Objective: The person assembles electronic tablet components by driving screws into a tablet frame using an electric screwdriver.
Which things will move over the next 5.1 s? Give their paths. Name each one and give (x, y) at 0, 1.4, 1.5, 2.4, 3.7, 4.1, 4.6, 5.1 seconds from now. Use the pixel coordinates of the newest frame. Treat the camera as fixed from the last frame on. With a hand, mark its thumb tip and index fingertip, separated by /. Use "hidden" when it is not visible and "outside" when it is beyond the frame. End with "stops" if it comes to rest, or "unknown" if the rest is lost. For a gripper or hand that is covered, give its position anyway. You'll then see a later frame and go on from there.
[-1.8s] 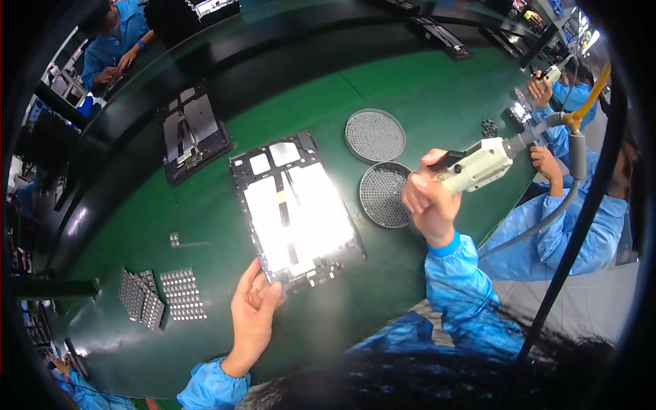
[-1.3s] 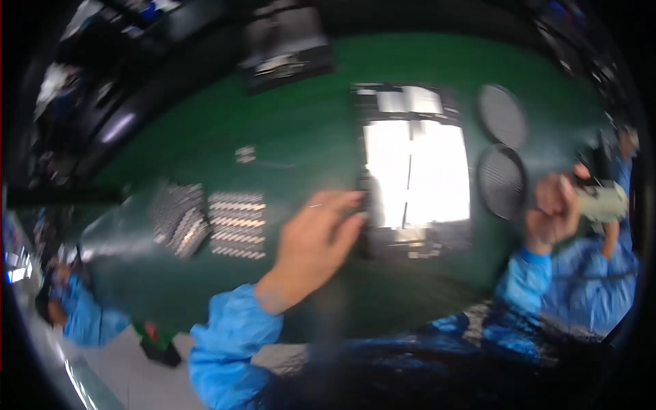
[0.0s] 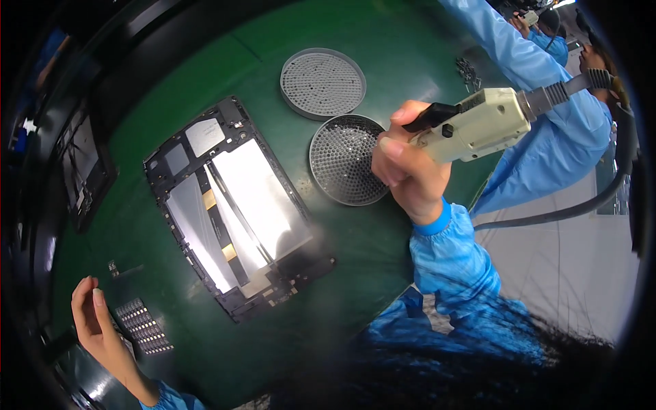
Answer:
cream electric screwdriver: (477, 125) (280, 251) (271, 247) (288, 257) (181, 272) (178, 277) (206, 272) (194, 250)
tiny black circuit board: hidden (145, 260) (141, 260) (216, 282) (223, 282) (223, 282) hidden hidden
left hand: (95, 294)/(90, 281) (155, 262)/(149, 259) (151, 261)/(144, 256) (214, 288)/(206, 277) (221, 287)/(206, 268) stops
right hand: (390, 141)/(399, 116) (211, 280)/(191, 231) (202, 274)/(178, 231) (215, 276)/(193, 234) (166, 280)/(150, 246) (160, 292)/(152, 273) (164, 287)/(153, 269) (162, 306)/(152, 281)

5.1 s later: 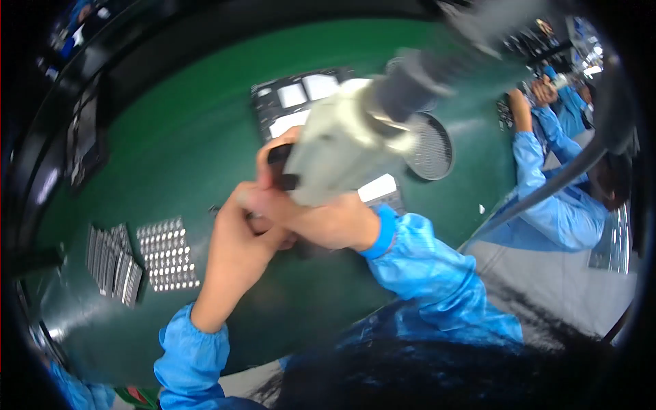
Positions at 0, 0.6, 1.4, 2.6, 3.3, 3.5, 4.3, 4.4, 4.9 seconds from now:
cream electric screwdriver: (336, 143) (517, 160) (504, 149) (393, 164) (319, 188) (317, 194) (535, 130) (537, 118) (540, 125)
black tablet frame with silver panels: (318, 154) (318, 154) (318, 154) (318, 154) (318, 154) (318, 154) (317, 140) (302, 101) (261, 21)
right hand: (255, 201)/(257, 169) (461, 149)/(473, 131) (445, 148)/(453, 128) (270, 203)/(277, 168) (261, 222)/(263, 199) (255, 235)/(259, 202) (480, 133)/(473, 109) (501, 123)/(490, 99) (507, 130)/(498, 103)

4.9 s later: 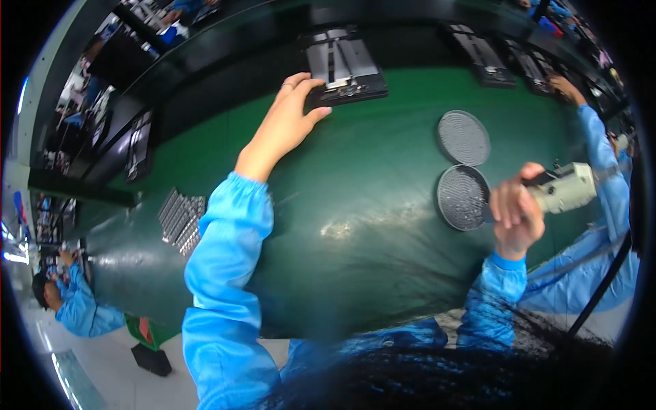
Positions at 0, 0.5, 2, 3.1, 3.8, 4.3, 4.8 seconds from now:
cream electric screwdriver: (559, 190) (573, 196) (563, 193) (541, 211) (467, 191) (426, 186) (419, 183)
black tablet frame with silver panels: (343, 67) (230, 122) stops
black tablet frame with silver panels: (480, 55) (480, 55) (441, 113) (378, 187) stops
tiny black circuit board: (274, 197) (278, 193) hidden (265, 195) (350, 222) stops
left hand: (324, 112)/(319, 84) (277, 204)/(271, 192) (415, 145)/(390, 130) (265, 201)/(262, 187) (350, 225)/(343, 216) (351, 227)/(337, 210) (351, 228)/(339, 210)
right hand: (526, 192)/(523, 166) (545, 200)/(542, 175) (523, 184)/(531, 167) (508, 204)/(511, 175) (387, 194)/(394, 172) (355, 197)/(363, 175) (349, 194)/(357, 173)

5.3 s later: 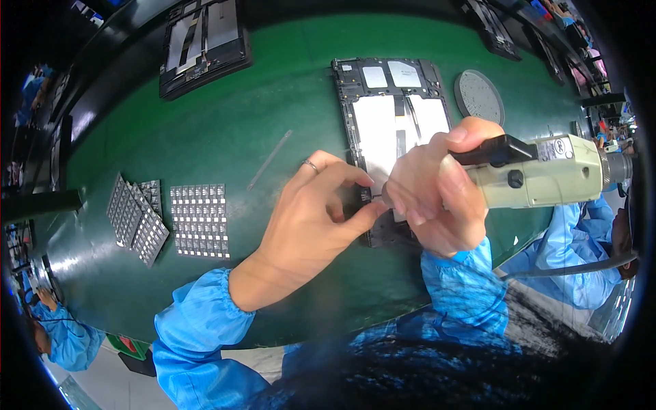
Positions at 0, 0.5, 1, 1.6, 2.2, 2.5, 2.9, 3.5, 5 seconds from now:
cream electric screwdriver: (538, 174) (543, 175) (543, 175) (520, 166) (530, 162) (533, 159) (542, 160) (504, 147) (456, 139)
tiny black circuit board: (370, 192) (377, 198) (379, 198) (366, 198) (336, 182) (327, 189) (366, 195) (368, 198) hidden
left hand: (373, 207)/(359, 185) (372, 207)/(372, 194) (374, 206)/(371, 197) (359, 202)/(342, 180) (326, 188)/(330, 177) (318, 190)/(328, 180) (364, 205)/(357, 196) (368, 201)/(345, 180) (365, 214)/(357, 188)
right hand: (439, 164)/(450, 129) (441, 174)/(455, 133) (441, 169)/(453, 127) (421, 160)/(433, 124) (424, 158)/(438, 123) (439, 152)/(449, 119) (456, 150)/(454, 111) (388, 146)/(400, 111) (361, 161)/(384, 139)

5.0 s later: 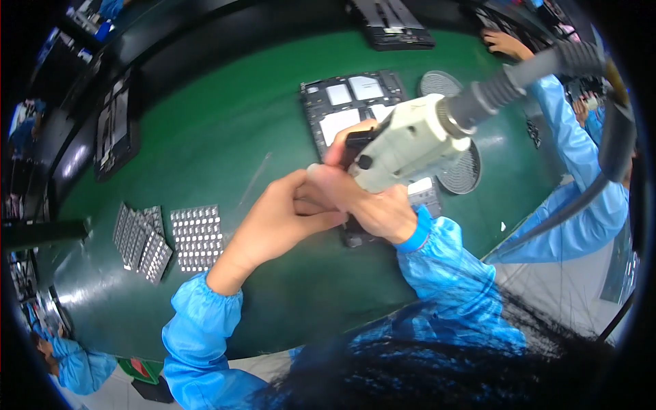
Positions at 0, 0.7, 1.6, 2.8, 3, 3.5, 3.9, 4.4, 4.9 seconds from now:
cream electric screwdriver: (405, 143) (535, 164) (546, 163) (441, 185) (442, 189) (434, 197) (430, 190) (557, 177) (574, 170)
black tablet frame with silver panels: (369, 154) (369, 154) (369, 154) (369, 154) (369, 154) (369, 154) (369, 154) (370, 152) (202, 73)
left hand: (338, 222)/(330, 199) (322, 210)/(312, 199) (337, 206)/(325, 198) (334, 199)/(326, 202) (334, 199)/(326, 202) (332, 198)/(326, 200) (329, 210)/(323, 198) (347, 245)/(332, 198) (146, 148)/(152, 125)
right hand: (320, 177)/(337, 155) (484, 151)/(495, 136) (492, 149)/(502, 126) (349, 198)/(366, 164) (351, 200)/(366, 166) (339, 199)/(355, 176) (335, 200)/(350, 185) (484, 167)/(503, 133) (540, 148)/(545, 128)

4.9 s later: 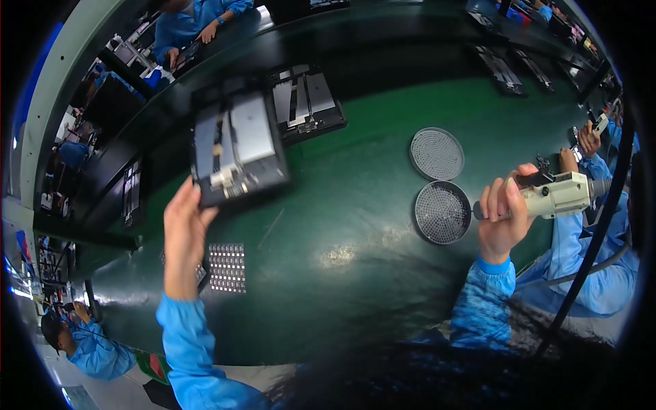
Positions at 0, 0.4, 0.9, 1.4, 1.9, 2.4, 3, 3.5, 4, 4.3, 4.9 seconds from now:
cream electric screwdriver: (554, 196) (535, 195) (512, 197) (502, 196) (517, 194) (500, 208) (488, 205) (457, 201) (406, 203) (376, 211) (360, 211)
black tablet frame with silver panels: (238, 141) (218, 133) (118, 203) stops
black tablet frame with silver panels: (305, 102) (305, 102) (301, 102) (331, 170) (355, 222) stops
sheet of small circuit boards: (227, 268) (227, 268) (227, 268) (227, 268) (230, 267) (258, 296) (266, 270) (254, 256) stops
tiny black circuit board: hidden hidden hidden hidden hidden hidden (281, 243) (325, 258) (326, 257) (325, 261) hidden
left hand: (196, 192)/(201, 176) (215, 153)/(192, 139) (280, 123)/(272, 118) (300, 231)/(291, 210) (238, 257)/(228, 235) (273, 294)/(268, 261) (285, 250)/(279, 238) (315, 261)/(320, 251) (325, 262)/(318, 250) (324, 261)/(315, 247) unknown
right hand: (512, 183)/(517, 160) (488, 193)/(497, 170) (462, 201)/(472, 183) (449, 202)/(463, 192) (480, 196)/(480, 172) (456, 210)/(456, 182) (440, 213)/(440, 183) (393, 212)/(397, 185) (339, 221)/(344, 196) (309, 227)/(315, 205) (301, 232)/(306, 211)

